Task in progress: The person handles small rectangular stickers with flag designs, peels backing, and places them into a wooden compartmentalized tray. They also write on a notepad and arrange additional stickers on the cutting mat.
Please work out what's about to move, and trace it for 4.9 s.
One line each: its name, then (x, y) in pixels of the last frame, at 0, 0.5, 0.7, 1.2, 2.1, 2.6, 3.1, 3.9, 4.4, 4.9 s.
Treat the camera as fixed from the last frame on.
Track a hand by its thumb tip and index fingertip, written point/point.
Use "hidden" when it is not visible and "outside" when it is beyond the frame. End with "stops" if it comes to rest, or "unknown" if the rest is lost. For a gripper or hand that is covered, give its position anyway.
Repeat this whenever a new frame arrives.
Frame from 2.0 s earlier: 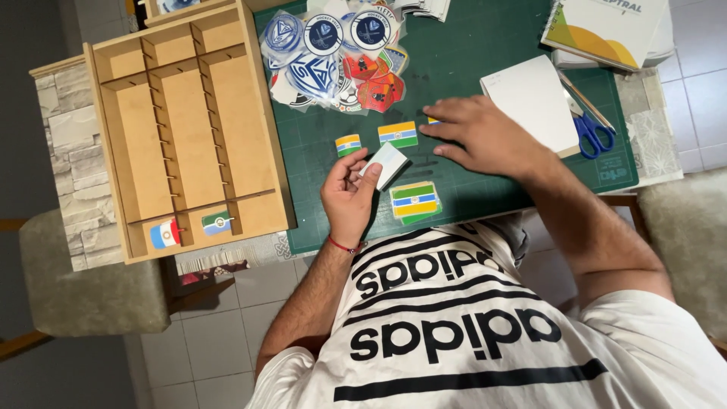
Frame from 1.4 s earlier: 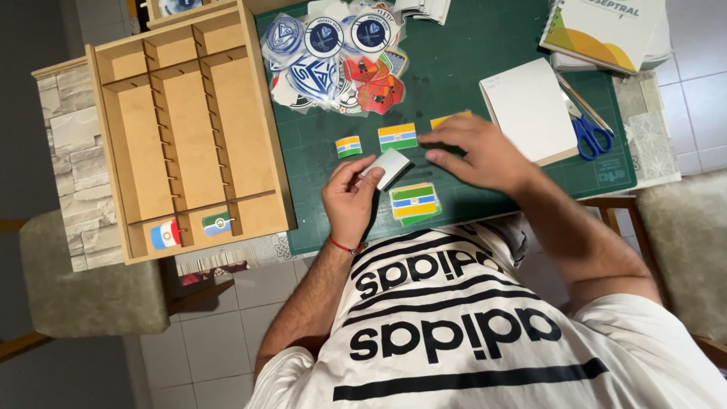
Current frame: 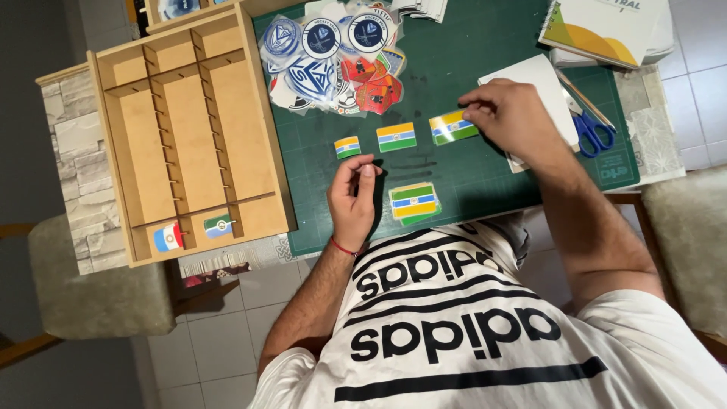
small stack of dark green and yellow flag stickers: (413, 201) (413, 201) (415, 199) (407, 194) (400, 180) stops
left hand: (368, 166)/(373, 156) (389, 172)/(391, 164) (420, 215)/(411, 175) (407, 207)/(401, 174) (409, 179)/(405, 169) (387, 179)/(393, 155) (402, 182)/(399, 172) (396, 177)/(387, 158) stops
right hand: (468, 116)/(463, 102) (463, 119)/(461, 102) (441, 158)/(437, 149) (435, 212)/(431, 177) (408, 181)/(389, 162) (400, 191)/(413, 175) (409, 187)/(411, 185) (408, 171)/(408, 155) (418, 156)/(410, 145) (413, 163)/(413, 149)

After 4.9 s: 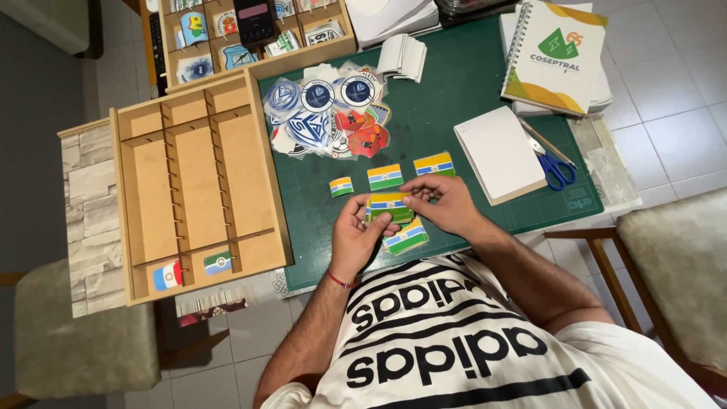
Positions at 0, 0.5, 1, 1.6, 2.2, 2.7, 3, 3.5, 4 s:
yellow, blue and dark green flag sticker: (391, 204) (393, 203) (436, 152) (434, 169) (430, 162) (430, 162) (430, 162) hidden hidden
yellow, blue and dark green flag sticker: hidden hidden hidden hidden (393, 210) (398, 205) (408, 193) (438, 163) (434, 169)
right hand: (403, 200)/(402, 187) (405, 194)/(406, 187) (449, 146)/(446, 135) (443, 162)/(448, 153) (405, 203)/(403, 194) (409, 197)/(407, 191) (414, 183)/(413, 175) (445, 153)/(444, 142) (442, 161)/(439, 146)

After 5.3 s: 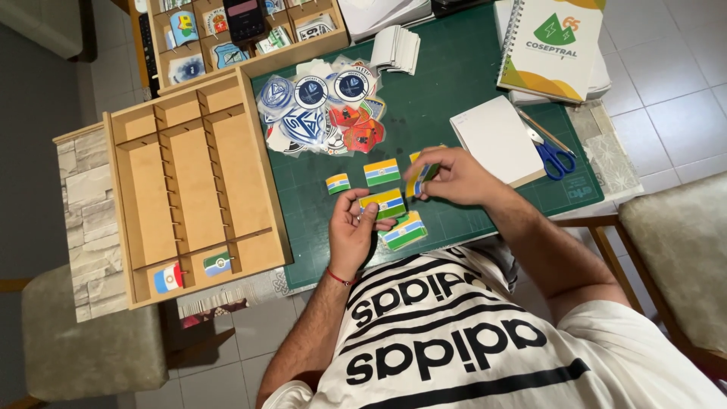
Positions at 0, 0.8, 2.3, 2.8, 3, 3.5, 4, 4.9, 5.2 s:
yellow, blue and dark green flag sticker: (419, 180) (430, 146) (431, 161) (431, 157) (431, 157) (431, 157) (431, 157) hidden hidden
yellow, blue and dark green flag sticker: (383, 204) (383, 204) (385, 206) (385, 206) (386, 206) (394, 199) (394, 199) (423, 164) (437, 150)
right hand: (420, 189)/(405, 172) (442, 141)/(436, 137) (440, 158)/(439, 143) (404, 202)/(399, 182) (402, 200)/(397, 183) (410, 190)/(405, 177) (409, 190)/(403, 176) (440, 156)/(437, 144) (453, 140)/(450, 127)

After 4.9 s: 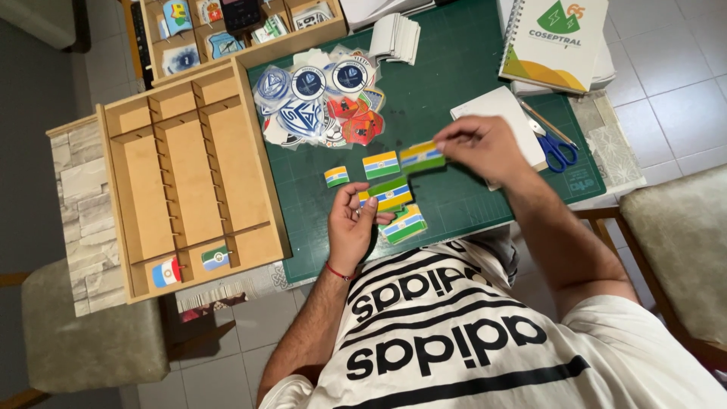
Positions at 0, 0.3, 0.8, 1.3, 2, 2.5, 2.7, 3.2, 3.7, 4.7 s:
yellow, blue and dark green flag sticker: (423, 157) (436, 142) (431, 153) hidden hidden hidden hidden hidden hidden hidden
yellow, blue and dark green flag sticker: (390, 193) (391, 193) (392, 192) (392, 195) (411, 187) (414, 173) (415, 160) (436, 134) (430, 152) (428, 148)
right hand: (439, 149)/(436, 136) (453, 132)/(450, 118) (445, 142)/(441, 132) (407, 172)/(403, 159) (412, 183)/(402, 175) (412, 177)/(403, 155) (419, 160)/(414, 151) (448, 134)/(446, 118) (439, 143)/(434, 135) (413, 171)/(407, 164)

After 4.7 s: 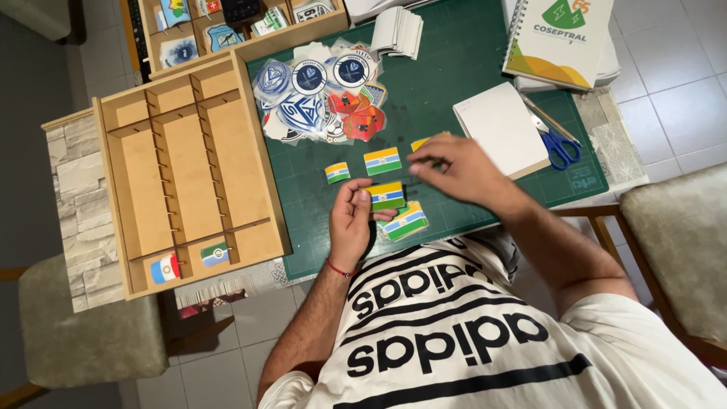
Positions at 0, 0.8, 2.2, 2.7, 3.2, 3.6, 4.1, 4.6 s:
small stack of dark green and yellow flag stickers: (384, 197) (394, 188) (431, 151) stops
yellow, light blue and green flag sticker: hidden hidden (393, 207) (390, 207) (386, 205) (396, 192) (412, 180) (387, 159)
left hand: (360, 193)/(367, 182) (373, 197)/(368, 182) (364, 197)/(359, 187) (387, 223)/(375, 199) (389, 222)/(368, 195) (384, 201)/(374, 180) (375, 197)/(368, 181) (388, 203)/(381, 187)
right hand: (414, 168)/(408, 161) (408, 179)/(403, 165) (442, 146)/(444, 130) (401, 202)/(406, 202) (399, 207)/(396, 193) (410, 195)/(410, 177) (422, 172)/(420, 159) (396, 150)/(395, 141)

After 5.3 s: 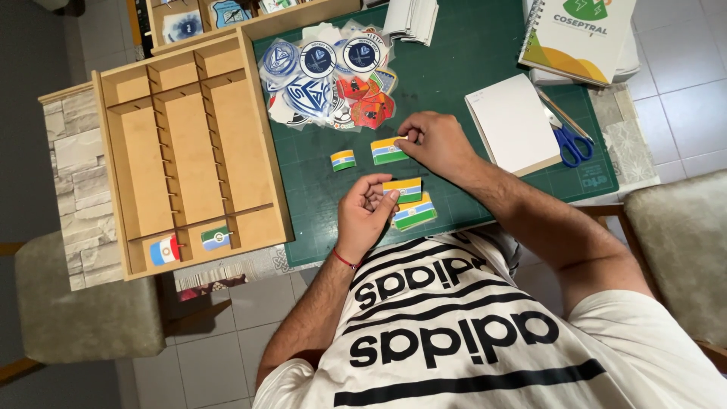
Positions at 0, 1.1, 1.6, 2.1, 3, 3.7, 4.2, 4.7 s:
yellow, light blue and green flag sticker: (402, 191) (391, 150) stops
small stack of light green and yellow flag stickers: (413, 212) (413, 212) (413, 212) (410, 209) (413, 207) (407, 205) (394, 177) (396, 178)
left hand: (393, 193)/(388, 177) (377, 184)/(358, 166) (379, 184)/(364, 167) (417, 212)/(405, 191) (413, 226)/(405, 190) (409, 212)/(402, 205) (391, 186)/(385, 171) (393, 186)/(386, 170)
right hand: (401, 144)/(401, 133) (400, 142)/(396, 135) (400, 143)/(402, 138) (417, 175)/(415, 173) (425, 223)/(427, 203) (421, 213)/(421, 196) (409, 177)/(412, 158) (407, 178)/(411, 161)

